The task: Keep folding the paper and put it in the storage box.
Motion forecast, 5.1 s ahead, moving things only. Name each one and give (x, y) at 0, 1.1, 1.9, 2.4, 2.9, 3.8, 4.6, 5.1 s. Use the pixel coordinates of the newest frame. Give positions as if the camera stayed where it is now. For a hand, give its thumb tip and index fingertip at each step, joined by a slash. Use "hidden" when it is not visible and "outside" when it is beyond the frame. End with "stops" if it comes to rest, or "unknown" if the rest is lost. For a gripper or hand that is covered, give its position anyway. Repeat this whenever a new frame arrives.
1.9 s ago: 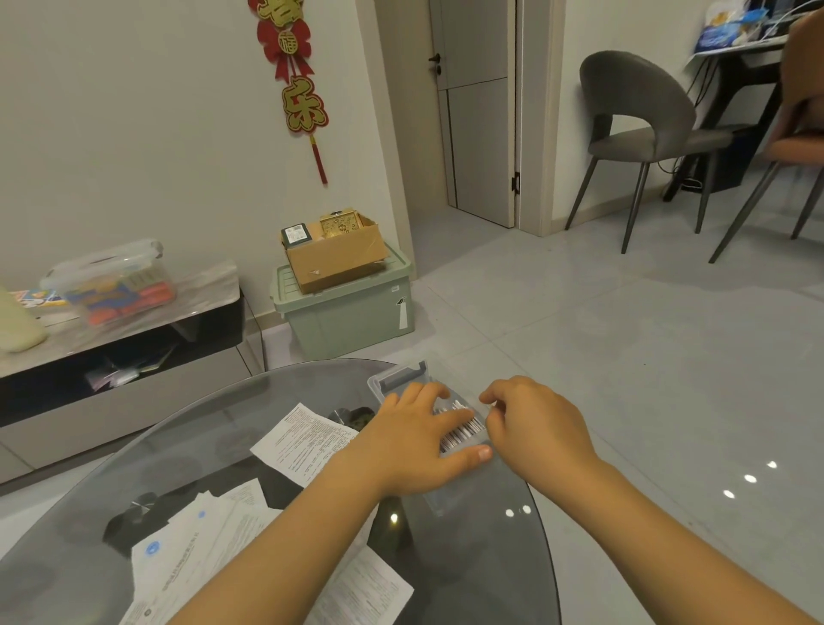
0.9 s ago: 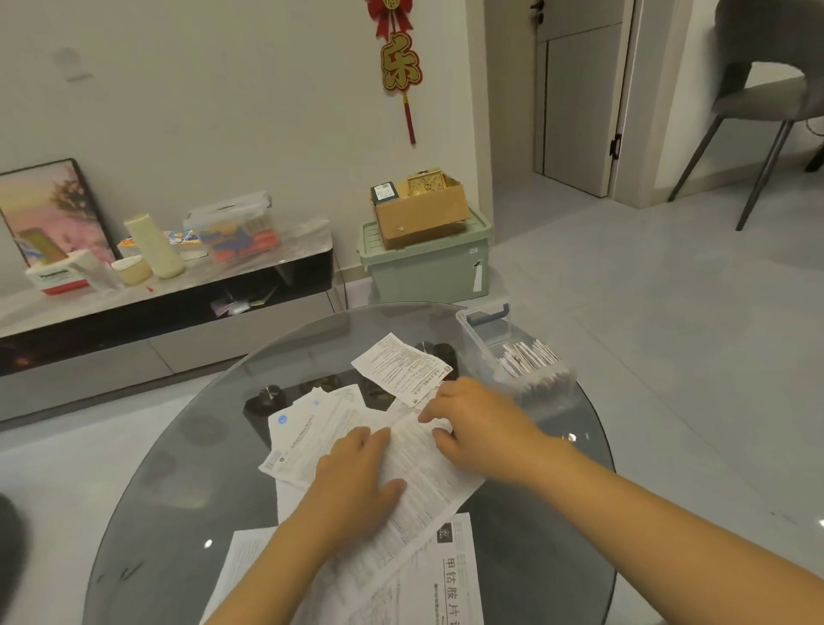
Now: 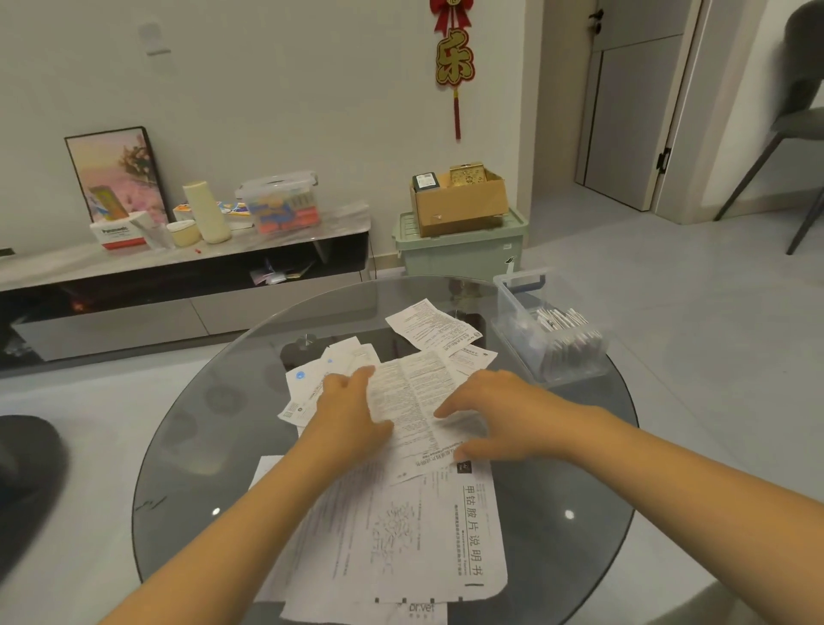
long white printed leaflet: (415, 412) (429, 414) (432, 427) (435, 418) (435, 399) (465, 431) (495, 430) (498, 416)
left hand: (389, 416)/(373, 362) (389, 398)/(387, 408) (434, 452)/(434, 411) (422, 418)/(424, 421) (417, 407)/(398, 368) (458, 450)/(469, 429) (493, 459)/(497, 419) (510, 429)/(487, 450)
right hand: (448, 447)/(427, 405) (451, 396)/(457, 383) (449, 455)/(435, 423) (458, 415)/(451, 415) (454, 407)/(452, 365) (487, 464)/(468, 428) (515, 446)/(509, 445) (514, 403)/(511, 408)

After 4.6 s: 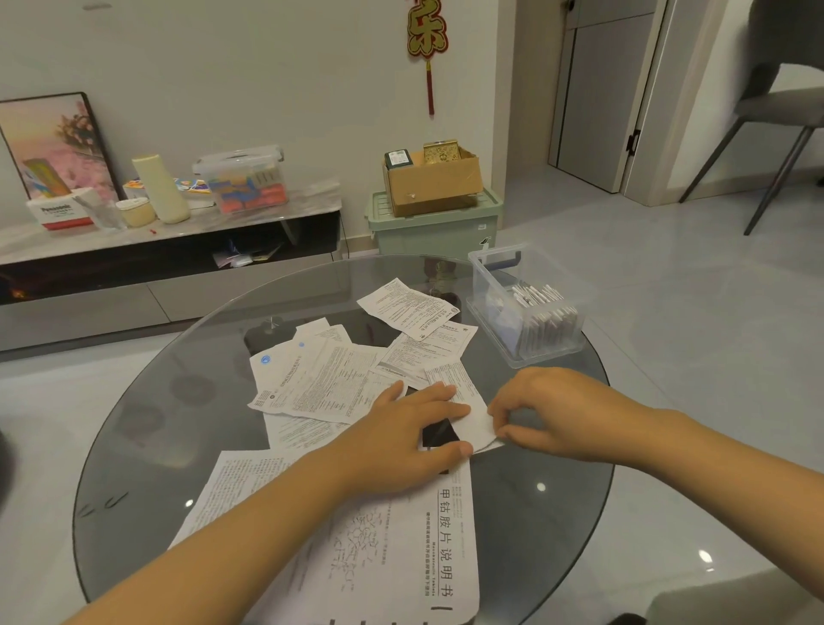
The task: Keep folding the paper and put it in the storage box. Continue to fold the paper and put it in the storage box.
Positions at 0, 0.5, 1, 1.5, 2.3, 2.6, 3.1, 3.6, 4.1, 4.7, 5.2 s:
long white printed leaflet: (471, 411) (474, 397) (465, 394) (466, 398) (554, 255) (571, 252) (559, 263) hidden hidden hidden hidden
left hand: (470, 441)/(473, 400) (487, 409)/(463, 431) (461, 403)/(453, 346) (457, 389)/(469, 359) (516, 253)/(523, 241) (575, 276)/(572, 297) (565, 287)/(557, 309) (559, 289)/(551, 301) (569, 290)/(572, 289) (555, 282)/(553, 266) (462, 443)/(460, 390)
right hand: (492, 427)/(486, 426) (491, 382)/(488, 388) (483, 399)/(466, 376) (475, 398)/(471, 388) (575, 251)/(555, 231) (589, 258)/(569, 233) (568, 273)/(553, 270) (570, 280)/(543, 292) (601, 286)/(580, 237) (591, 281)/(573, 236) (487, 350)/(455, 317)

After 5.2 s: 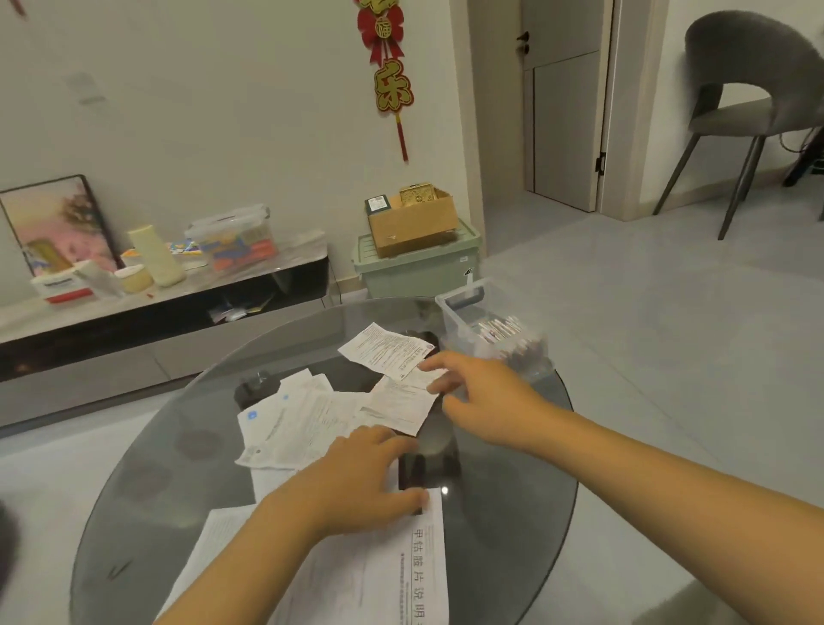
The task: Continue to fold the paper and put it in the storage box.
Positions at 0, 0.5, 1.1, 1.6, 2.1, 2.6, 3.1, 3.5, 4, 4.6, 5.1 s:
large white leaflet with bold Chinese title: (358, 564) (343, 588) (359, 475) (361, 473) (332, 471) (355, 449) (369, 475) (368, 480) (373, 475) (370, 471) (367, 441)
left hand: (429, 484)/(428, 431) (395, 528)/(379, 489) (294, 407)/(306, 402) (329, 453)/(278, 388) (375, 571)/(384, 489) (332, 452)/(342, 435) (353, 491)/(307, 401) (374, 523)/(372, 470) (369, 499)/(379, 478) (348, 466)/(345, 478) (343, 455)/(336, 419)
right hand: (445, 392)/(414, 363) (408, 521)/(397, 482) (371, 459)/(356, 405) (424, 531)/(373, 468) (406, 504)/(405, 507) (369, 412)/(382, 370) (405, 471)/(394, 377) (395, 514)/(375, 489) (390, 512)/(381, 489) (392, 494)/(396, 477) (396, 433)/(397, 393)

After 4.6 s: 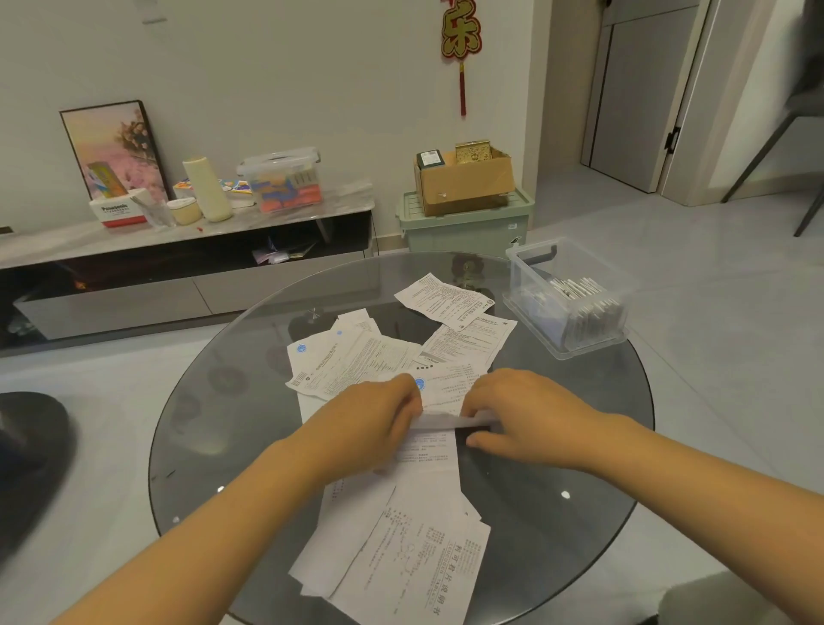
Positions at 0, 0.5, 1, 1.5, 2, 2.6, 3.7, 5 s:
large white leaflet with bold Chinese title: (440, 406) (435, 379) (450, 380) (468, 416) (440, 403) (433, 421) (420, 398) (529, 313)
left hand: (418, 398)/(412, 410) (408, 389)/(403, 355) (432, 385)/(438, 371) (484, 429)/(486, 395) (435, 400)/(437, 344) (432, 429)/(441, 398) (412, 390)/(415, 384) (516, 303)/(515, 299)
right hand: (459, 431)/(461, 416) (463, 376)/(465, 338) (491, 387)/(478, 384) (502, 396)/(465, 396) (468, 379)/(434, 352) (444, 418)/(426, 398) (425, 400)/(425, 380) (540, 304)/(543, 308)

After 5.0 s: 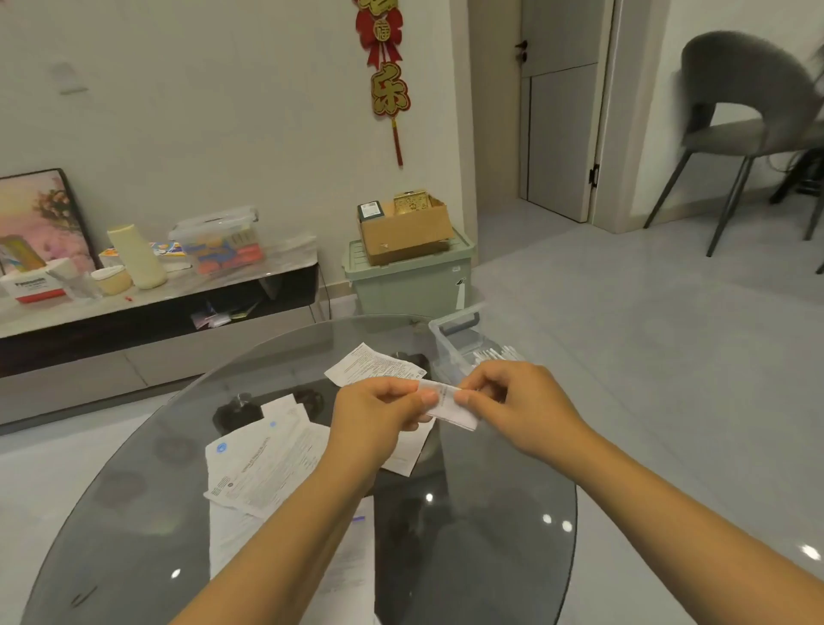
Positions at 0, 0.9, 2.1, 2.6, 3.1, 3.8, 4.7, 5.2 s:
large white leaflet with bold Chinese title: (445, 403) (518, 329) hidden hidden hidden hidden hidden hidden
small white printed leaflet: (372, 367) (372, 367) (372, 367) (372, 367) (372, 367) (385, 375) (402, 491) (417, 501)
left hand: (432, 393)/(431, 389) (528, 370)/(531, 359) (521, 375)/(531, 346) (527, 380)/(528, 342) (448, 382)/(447, 341) (388, 384)/(393, 381) (396, 507)/(392, 477) (401, 523)/(392, 446)
right hand: (455, 393)/(457, 399) (531, 331)/(533, 339) (553, 332)/(540, 339) (562, 336)/(541, 330) (469, 345)/(456, 333) (405, 369)/(393, 353) (415, 498)/(430, 513) (431, 503)/(413, 433)

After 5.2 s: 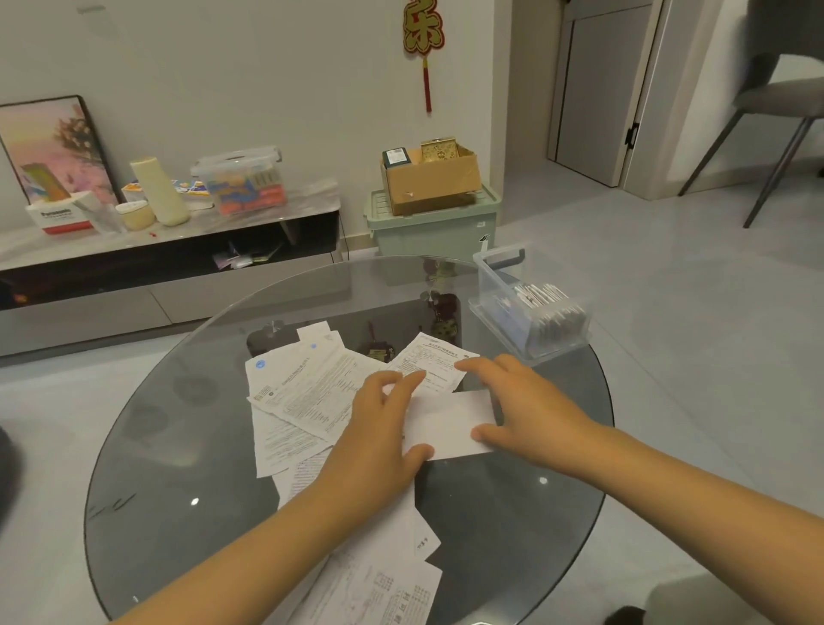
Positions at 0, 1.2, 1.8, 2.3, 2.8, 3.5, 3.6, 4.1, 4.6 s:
small white printed leaflet: (448, 425) (451, 412) (462, 447) (459, 438) (447, 434) (451, 402) (458, 380) (529, 291) (589, 252)
left hand: (437, 438)/(431, 367) (432, 413)/(438, 377) (452, 440)/(461, 439) (478, 481)/(460, 456) (448, 438)/(446, 396) (437, 403)/(433, 357) (443, 384)/(435, 338) (501, 300)/(498, 281) (575, 288)/(576, 296)
right hand: (467, 422)/(451, 358) (467, 406)/(447, 376) (475, 467)/(460, 453) (469, 443)/(470, 452) (459, 436)/(449, 424) (458, 405)/(460, 394) (459, 376)/(460, 374) (529, 288)/(529, 290) (595, 255)/(593, 270)

